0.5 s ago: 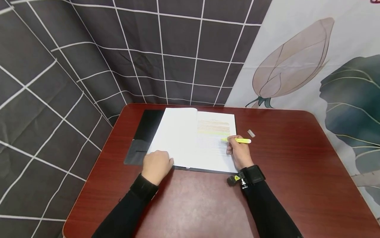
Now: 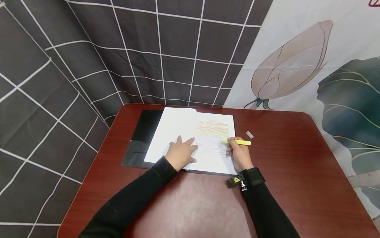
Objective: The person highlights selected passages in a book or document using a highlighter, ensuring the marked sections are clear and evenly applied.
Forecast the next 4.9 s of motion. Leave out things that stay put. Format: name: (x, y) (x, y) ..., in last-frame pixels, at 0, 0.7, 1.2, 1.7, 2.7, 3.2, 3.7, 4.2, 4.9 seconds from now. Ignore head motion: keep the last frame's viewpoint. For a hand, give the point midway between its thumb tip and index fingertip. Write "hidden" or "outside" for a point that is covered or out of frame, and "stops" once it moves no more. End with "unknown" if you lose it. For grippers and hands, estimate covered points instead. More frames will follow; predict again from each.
yellow highlighter: (239, 142) (243, 142) (243, 141) (216, 131) (209, 130) (209, 130) (211, 130) stops
right hand: (232, 140) (237, 141) (236, 137) (212, 133) (206, 134) (205, 134) (207, 135) stops

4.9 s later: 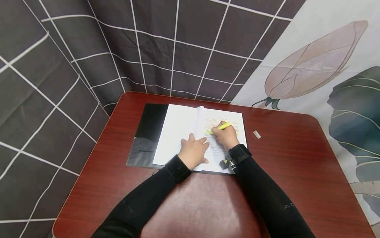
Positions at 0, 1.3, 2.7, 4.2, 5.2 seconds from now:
yellow highlighter: (222, 127) (226, 127) (230, 127) (236, 127) (240, 127)
right hand: (218, 132) (222, 132) (226, 132) (230, 132) (234, 133)

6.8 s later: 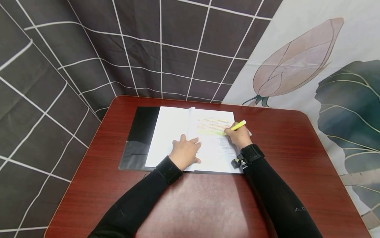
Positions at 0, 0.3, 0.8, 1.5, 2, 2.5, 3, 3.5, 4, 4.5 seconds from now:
yellow highlighter: (237, 126) (238, 126) (241, 127) (243, 127) (245, 127) (238, 123) (211, 128) stops
right hand: (231, 133) (232, 132) (234, 132) (236, 132) (237, 133) (230, 125) (206, 130) (206, 133) stops

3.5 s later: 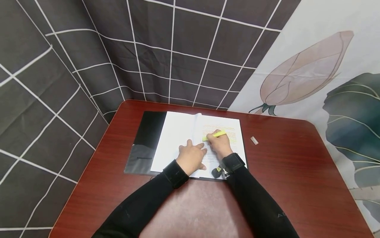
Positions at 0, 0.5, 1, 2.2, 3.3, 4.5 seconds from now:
yellow highlighter: (216, 135) (216, 135) (216, 135) (219, 135) (223, 135) (226, 136)
right hand: (212, 139) (211, 139) (211, 139) (214, 139) (218, 140) (222, 140)

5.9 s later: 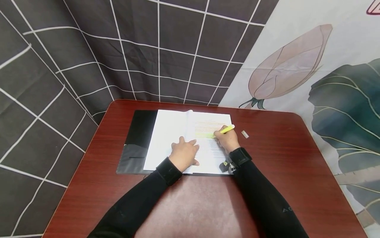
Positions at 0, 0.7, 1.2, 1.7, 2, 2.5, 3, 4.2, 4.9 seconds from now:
yellow highlighter: (226, 130) (227, 130) (230, 130) (232, 131) (234, 130) (236, 131) (238, 131) (242, 131) (244, 132)
right hand: (220, 135) (222, 135) (224, 135) (226, 135) (228, 135) (229, 135) (232, 136) (235, 136) (237, 136)

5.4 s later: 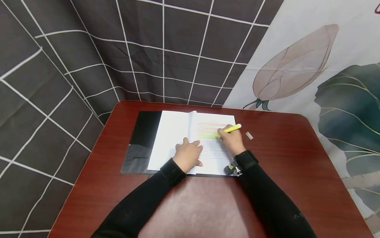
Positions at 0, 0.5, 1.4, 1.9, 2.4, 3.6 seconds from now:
yellow highlighter: (230, 130) (210, 131) (209, 131) (211, 131) (212, 130) (258, 144)
right hand: (224, 132) (207, 135) (206, 136) (208, 136) (208, 136) (254, 136)

